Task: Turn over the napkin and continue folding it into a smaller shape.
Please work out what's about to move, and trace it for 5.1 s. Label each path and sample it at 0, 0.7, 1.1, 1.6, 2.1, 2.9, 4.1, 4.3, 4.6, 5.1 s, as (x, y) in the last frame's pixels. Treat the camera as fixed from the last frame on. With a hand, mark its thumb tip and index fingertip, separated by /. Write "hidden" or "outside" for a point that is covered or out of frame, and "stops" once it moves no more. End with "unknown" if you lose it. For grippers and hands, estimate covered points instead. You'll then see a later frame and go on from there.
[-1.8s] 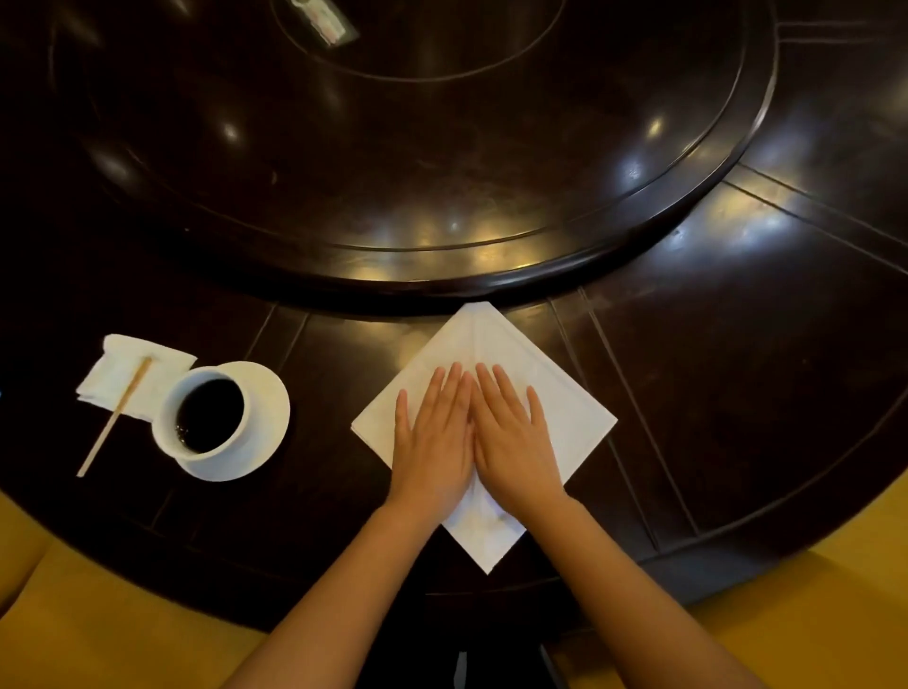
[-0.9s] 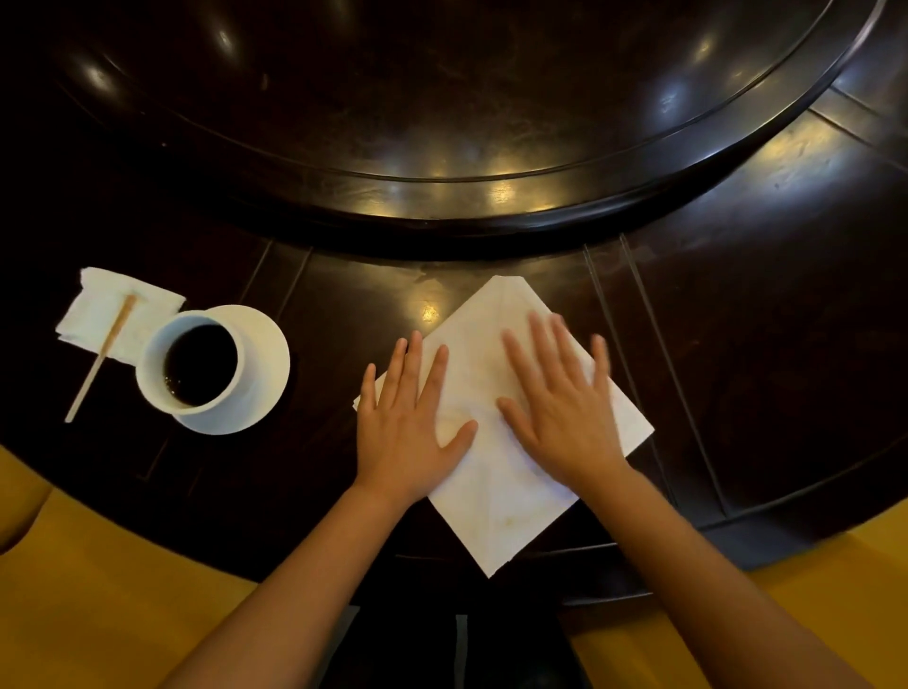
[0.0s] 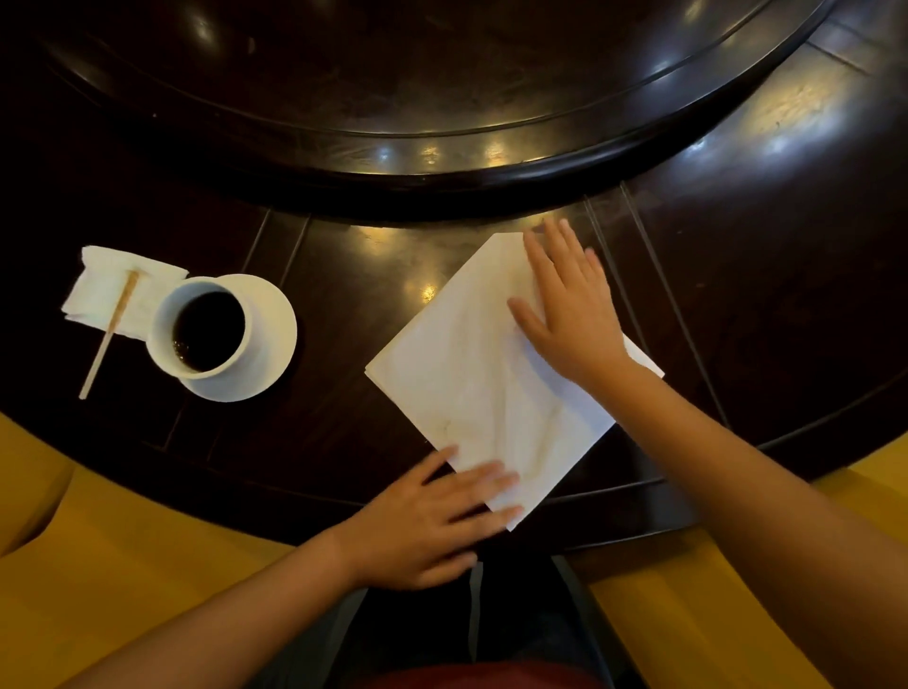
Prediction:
white cloth napkin: (511, 376) (525, 381) (527, 382) (533, 338) (517, 314) (521, 295) (497, 300) (491, 312) (488, 339) (505, 341)
left hand: (478, 545)/(519, 493) (468, 474)/(480, 435) (429, 451)/(461, 428) (441, 376)/(460, 362) (444, 310)/(436, 284) (506, 305)/(512, 252) (423, 350)/(424, 297) (429, 410)/(422, 352) (452, 501)/(461, 437) (452, 368)/(461, 325)
right hand: (506, 294)/(528, 233) (560, 480)/(556, 448) (575, 437)/(555, 429) (572, 370)/(567, 365) (569, 295)/(566, 295) (555, 305)/(560, 262) (483, 316)/(477, 261) (481, 330)/(462, 278) (484, 362)/(442, 327) (573, 298)/(584, 250)

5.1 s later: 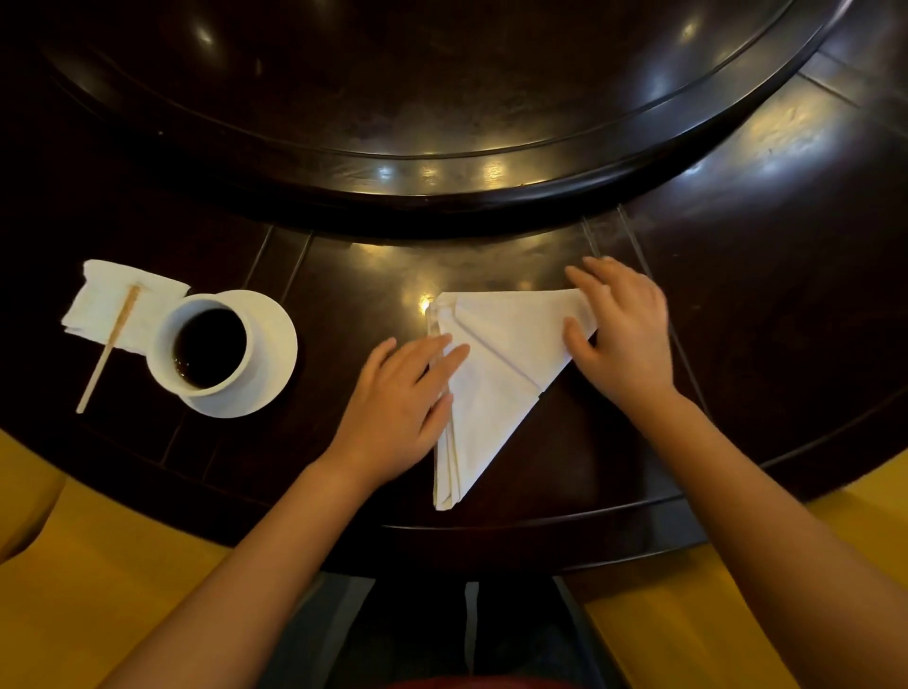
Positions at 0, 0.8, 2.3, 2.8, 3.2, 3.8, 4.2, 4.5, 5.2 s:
white cloth napkin: (505, 365) (503, 363) (461, 402) (470, 407) (463, 395) (461, 414) (428, 403) (372, 385) (337, 364)
left hand: (451, 387)/(460, 344) (446, 329)/(451, 304) (431, 305)/(431, 282) (475, 380)/(463, 322) (460, 478)/(459, 418) (491, 520)/(477, 450) (473, 491)/(450, 431) (421, 463)/(398, 409) (382, 441)/(364, 392)
right hand: (571, 318)/(582, 271) (607, 295)/(611, 264) (472, 437)/(493, 362) (476, 436)/(498, 364) (486, 430)/(500, 365) (498, 449)/(474, 394) (461, 422)/(432, 377) (405, 401)/(375, 356) (365, 386)/(339, 340)

